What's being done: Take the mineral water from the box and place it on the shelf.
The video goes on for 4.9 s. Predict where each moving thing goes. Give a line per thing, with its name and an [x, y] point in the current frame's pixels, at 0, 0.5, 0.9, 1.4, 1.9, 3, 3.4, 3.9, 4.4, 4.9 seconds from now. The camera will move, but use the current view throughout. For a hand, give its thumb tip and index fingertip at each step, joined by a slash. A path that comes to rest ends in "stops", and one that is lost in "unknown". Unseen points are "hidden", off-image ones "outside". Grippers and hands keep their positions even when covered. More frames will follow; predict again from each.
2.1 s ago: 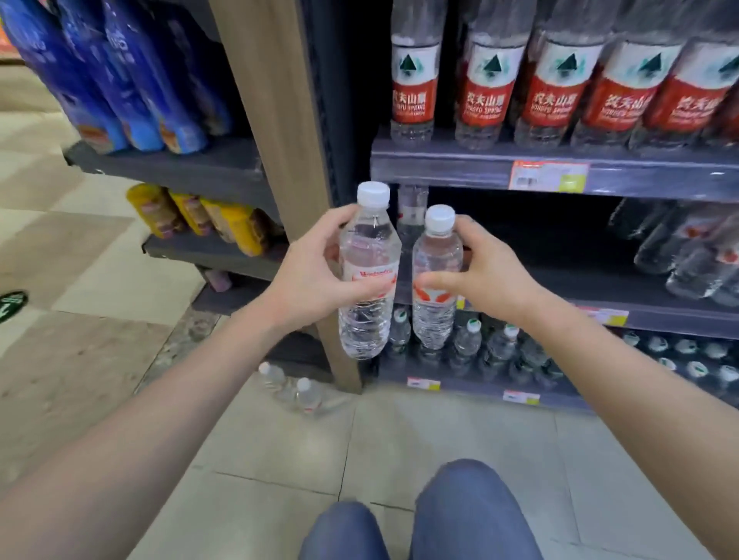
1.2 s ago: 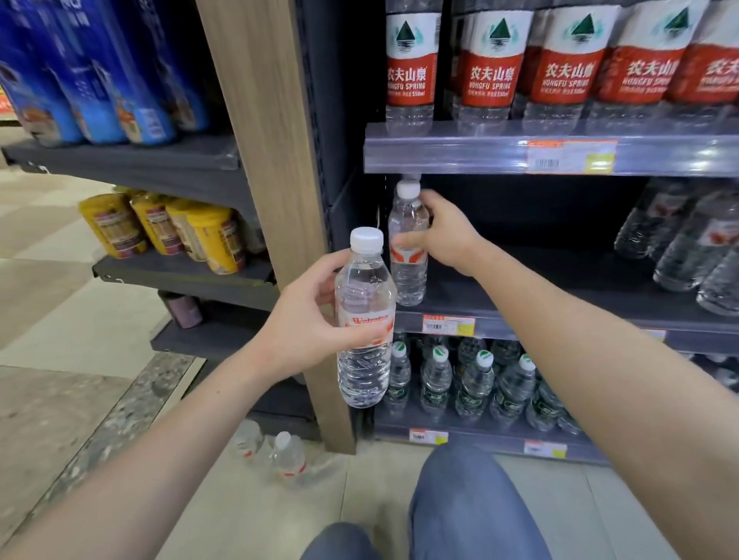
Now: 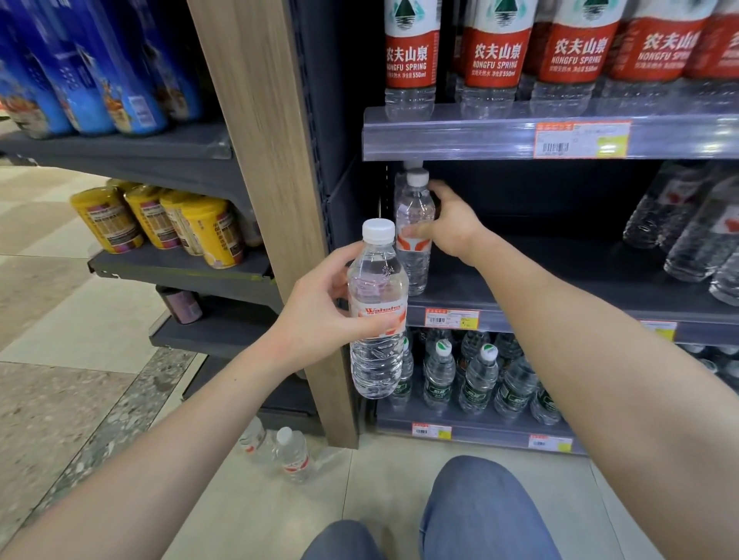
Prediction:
clear water bottle with white cap and red-white label: [378, 312] [380, 312] [417, 301] [488, 255] [475, 232] [459, 218] [453, 212] [451, 208] [452, 207] [458, 217]
left hand: [393, 321]/[380, 247] [398, 321]/[382, 247] [434, 308]/[413, 235] [496, 260]/[478, 210] [463, 255]/[452, 227] [466, 265]/[453, 232] [467, 266]/[458, 232] [459, 263]/[449, 231] [456, 267]/[447, 232] [465, 277]/[457, 241]
right hand: [405, 234]/[422, 188] [404, 232]/[421, 187] [435, 231]/[451, 191] [478, 285]/[492, 227] [456, 257]/[487, 210] [452, 247]/[474, 197] [447, 238]/[469, 190] [444, 234]/[466, 187] [445, 237]/[472, 189] [475, 273]/[481, 232]

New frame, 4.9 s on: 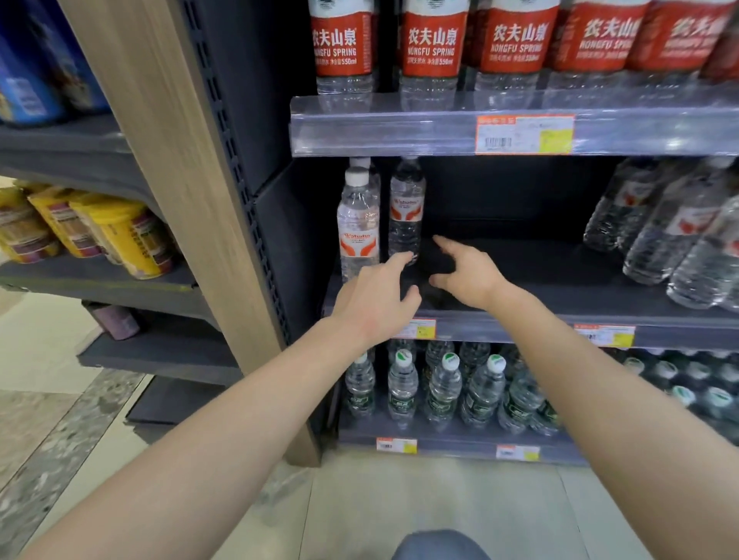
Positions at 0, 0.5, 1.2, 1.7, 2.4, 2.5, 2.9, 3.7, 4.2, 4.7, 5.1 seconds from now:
left hand: [414, 283]/[407, 245] [438, 310]/[418, 271] unknown
right hand: [430, 278]/[437, 234] [536, 287]/[539, 252] unknown

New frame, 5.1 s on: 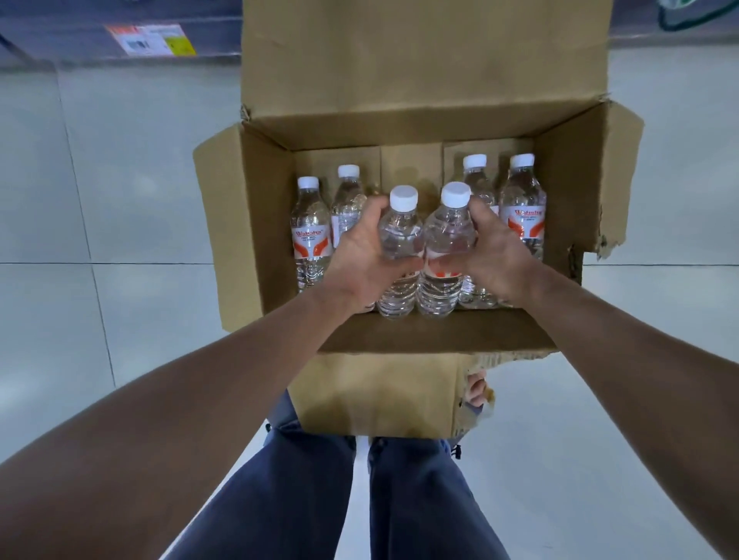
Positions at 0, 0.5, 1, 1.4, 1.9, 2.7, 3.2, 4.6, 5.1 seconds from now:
clear water bottle with white cap and red-white label: [446, 252] [423, 178] hidden hidden hidden hidden hidden hidden hidden
clear water bottle with white cap and red-white label: [400, 253] [327, 187] hidden hidden hidden hidden hidden hidden hidden
left hand: [423, 269]/[398, 208] [373, 226]/[333, 109] unknown
right hand: [439, 274]/[446, 221] [368, 223]/[429, 102] unknown

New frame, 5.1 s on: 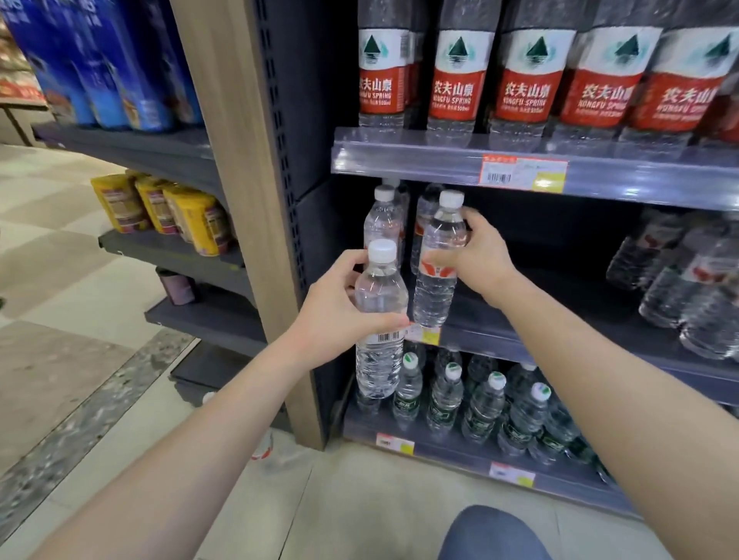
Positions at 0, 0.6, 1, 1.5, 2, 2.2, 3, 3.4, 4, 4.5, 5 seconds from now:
clear water bottle with white cap and red-white label: [440, 261] [423, 252] [425, 245] [425, 238] [422, 238] [430, 214] [430, 214] [430, 214] [430, 214] [430, 214] hidden
clear water bottle with white cap and red-white label: [380, 321] [378, 324] [375, 323] [367, 326] [378, 319] [400, 293] [426, 257] stops
left hand: [409, 322]/[385, 261] [402, 326]/[383, 268] [398, 325]/[382, 269] [390, 327]/[372, 273] [400, 319]/[383, 265] [419, 291]/[404, 239] [423, 261]/[419, 233] [421, 252]/[420, 227] [419, 251]/[416, 233] [419, 255]/[409, 245] [447, 336]/[436, 305]
right hand: [424, 261]/[444, 217] [411, 250]/[431, 207] [411, 255]/[431, 209] [411, 246]/[439, 200] [421, 248]/[458, 211] [439, 280]/[426, 252] [414, 283]/[440, 230] [416, 271]/[439, 223] [418, 274]/[445, 229] [430, 277]/[456, 228] [488, 331]/[496, 283]

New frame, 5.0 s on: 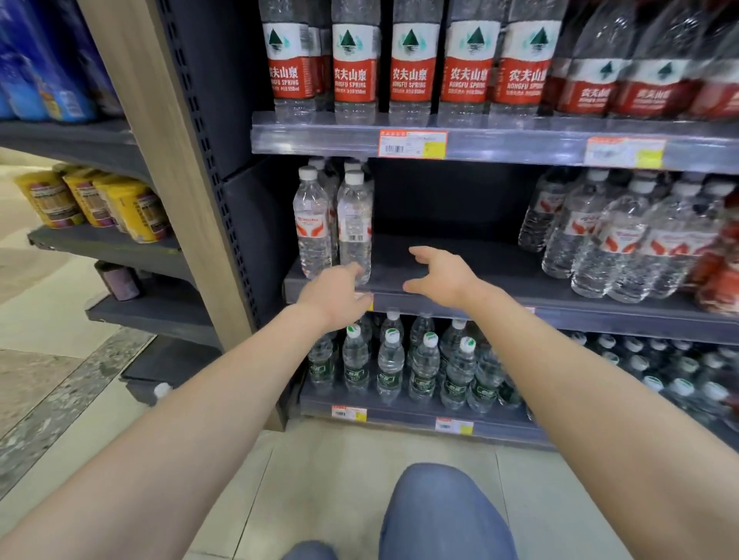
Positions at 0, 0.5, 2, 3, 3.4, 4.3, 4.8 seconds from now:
left hand: [369, 292]/[361, 269] [407, 319]/[389, 299] unknown
right hand: [405, 285]/[412, 245] [481, 322]/[470, 283] unknown

